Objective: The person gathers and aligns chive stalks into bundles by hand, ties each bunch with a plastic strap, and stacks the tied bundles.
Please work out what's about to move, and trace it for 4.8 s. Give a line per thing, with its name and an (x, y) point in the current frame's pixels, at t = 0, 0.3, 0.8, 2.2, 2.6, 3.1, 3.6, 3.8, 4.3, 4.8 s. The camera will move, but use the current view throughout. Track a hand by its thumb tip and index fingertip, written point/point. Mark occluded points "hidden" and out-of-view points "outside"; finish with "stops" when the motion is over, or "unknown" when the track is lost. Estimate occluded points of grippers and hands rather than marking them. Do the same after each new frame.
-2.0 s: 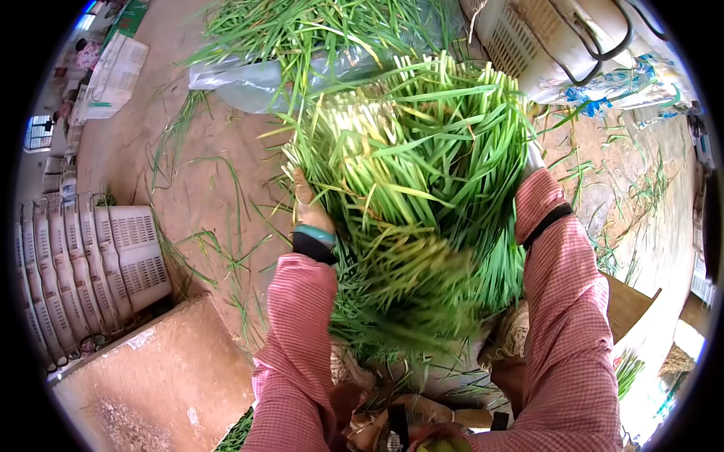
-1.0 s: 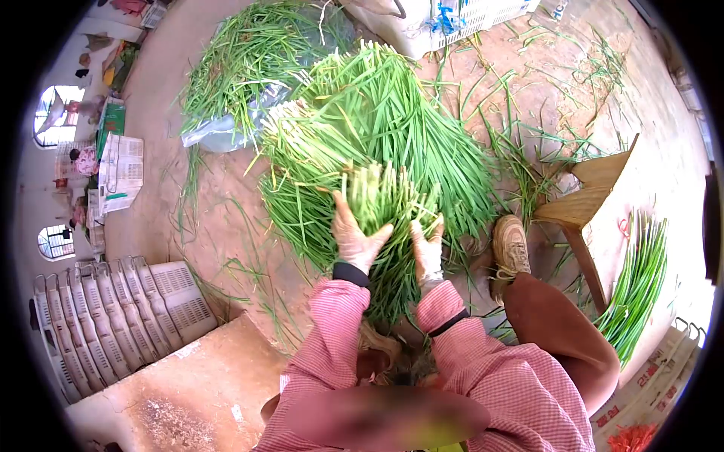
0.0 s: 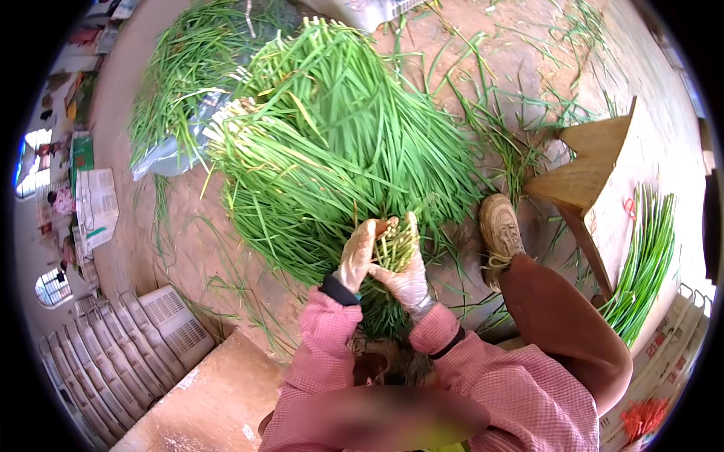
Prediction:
bunch of chive stalks: (390, 266) (414, 262) (403, 268) outside outside outside outside outside outside outside
left hand: (368, 223)/(387, 225) (415, 234)/(400, 227) (393, 213)/(400, 204) outside outside outside outside outside outside unknown
right hand: (371, 264)/(412, 215) (402, 244)/(416, 225) (390, 250)/(400, 221) outside outside outside outside outside outside (564, 377)/(542, 380)

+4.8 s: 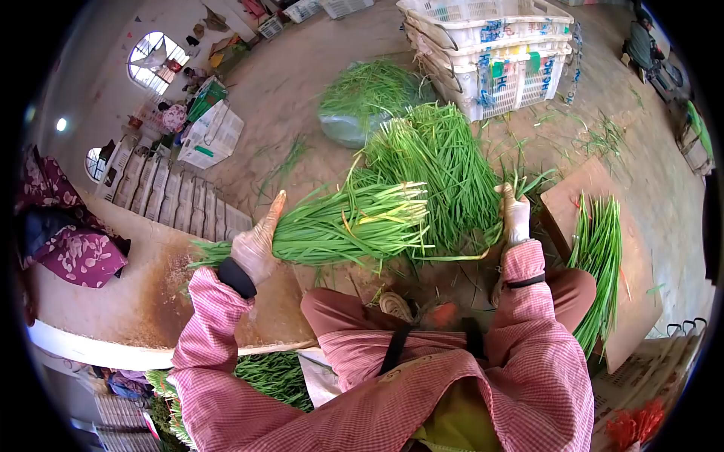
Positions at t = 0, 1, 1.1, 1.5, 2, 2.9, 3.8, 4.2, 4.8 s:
bunch of chive stalks: (322, 229) (321, 236) (330, 242) (313, 236) (338, 294) (350, 324) (357, 308) (364, 319) (334, 290)
left hand: (284, 245)/(279, 193) (292, 234)/(315, 193) (295, 239)/(325, 201) (271, 230)/(314, 200) (284, 316)/(296, 308) (333, 383)/(346, 371) (352, 373)/(358, 354) (342, 381)/(351, 369) (289, 323)/(302, 293)
right hand: (505, 184)/(498, 190) (407, 251)/(415, 246) (427, 256)/(430, 250) (362, 245)/(350, 176) (463, 221)/(456, 224) (454, 226)/(449, 223) (395, 283)/(388, 287) (441, 236)/(434, 233) (458, 260)/(455, 256)

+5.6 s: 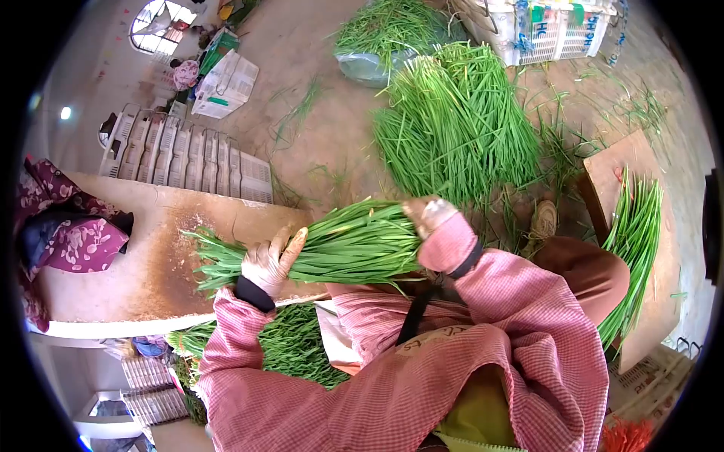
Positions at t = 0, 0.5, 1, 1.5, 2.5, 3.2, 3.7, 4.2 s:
bunch of chive stalks: (334, 246) (321, 240) (324, 239) (345, 262) (358, 284) (385, 269) (348, 228) (382, 257)
left hand: (277, 255)/(304, 231) (269, 238)/(301, 215) (276, 243)/(294, 216) (289, 262)/(299, 249) (353, 342)/(358, 335) (356, 332)/(359, 321) (289, 254)/(303, 232) (323, 304)/(323, 262)
right hand: (420, 219)/(416, 203) (372, 227)/(364, 172) (507, 249)/(507, 242) (426, 272)/(418, 255) (436, 237)/(430, 238) (449, 206)/(441, 194) (476, 244)/(473, 239) (496, 202)/(487, 204)

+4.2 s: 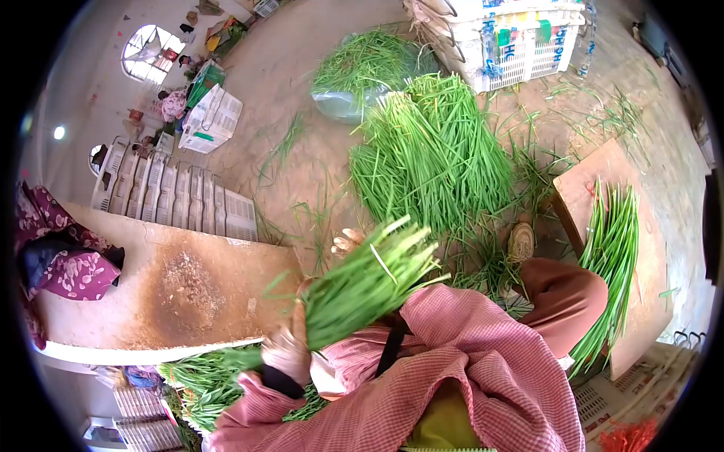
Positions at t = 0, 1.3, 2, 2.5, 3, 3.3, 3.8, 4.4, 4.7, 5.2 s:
bunch of chive stalks: (351, 294) (395, 324) (393, 329) (366, 322) (364, 324) (359, 328) (350, 332) (392, 192) (361, 223) (368, 222)
left hand: (299, 338)/(296, 300) (389, 364)/(394, 343) (383, 370)/(393, 346) (373, 355)/(383, 335) (366, 358)/(372, 334) (378, 363)/(383, 340) (362, 370)/(368, 343) (390, 386)/(418, 346) (367, 268)/(427, 238) (416, 283)/(419, 275)
right hand: (465, 233)/(457, 235) (420, 245)/(412, 262) (394, 254)/(389, 271) (391, 291)/(394, 286) (455, 266)/(466, 234) (343, 294)/(334, 275) (325, 261)/(321, 249) (356, 119)/(359, 106) (392, 281)/(388, 276) (408, 298)/(433, 249)

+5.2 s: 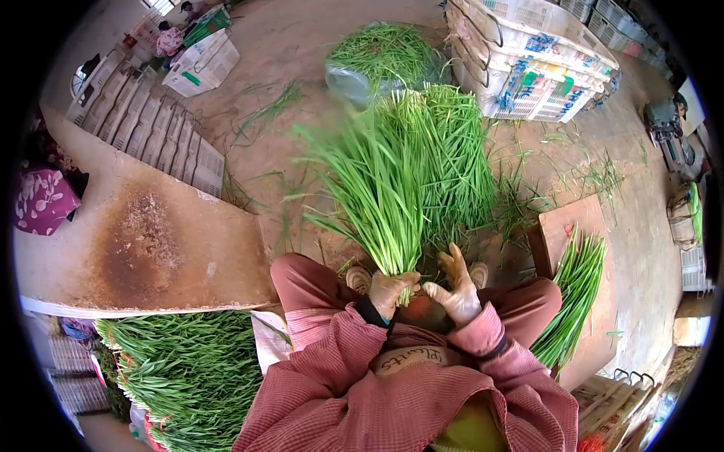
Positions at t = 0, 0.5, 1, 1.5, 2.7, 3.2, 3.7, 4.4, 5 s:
bunch of chive stalks: (379, 209) (394, 211) (390, 211) (379, 183) (279, 206) (335, 266) (203, 277) (265, 244) (335, 311)
left hand: (417, 279)/(418, 272) (422, 299)/(421, 282) (410, 286)/(408, 273) (367, 255)/(361, 255) (223, 170)/(251, 157) (284, 189)/(271, 154) (189, 283)/(196, 252) (274, 292)/(290, 251) (347, 368)/(357, 337)
right hand: (419, 292)/(443, 249) (418, 246)/(410, 241) (403, 262)/(411, 258) (415, 267)/(443, 214) (471, 237)/(478, 204) (322, 267)/(308, 233) (191, 293)/(176, 224) (303, 237)/(312, 194) (377, 291)/(371, 289)

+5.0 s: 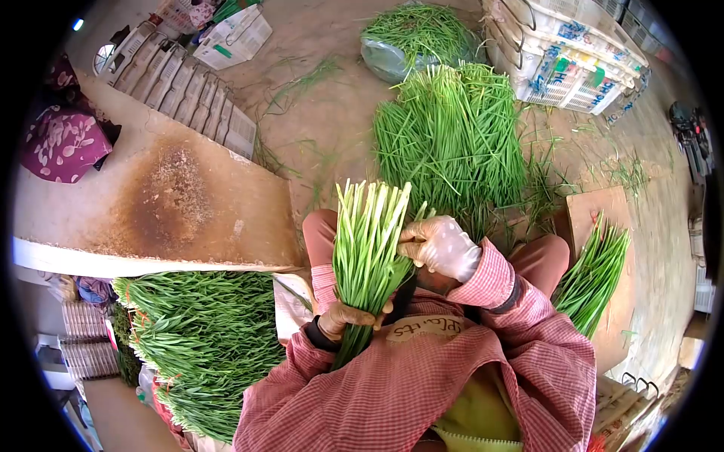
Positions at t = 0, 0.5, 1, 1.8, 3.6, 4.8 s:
bunch of chive stalks: (364, 260) (380, 263) (390, 262) (341, 254) (628, 294) (607, 272)
left hand: (371, 321)/(384, 290) (386, 324)/(393, 289) (382, 294)/(377, 266) (314, 264)/(330, 234) (615, 334)/(632, 290) (621, 285)/(607, 245)
right hand: (409, 240)/(403, 238) (434, 250)/(429, 247) (417, 249)/(412, 218) (456, 189)/(459, 175) (631, 288)/(632, 271) (593, 284)/(613, 288)

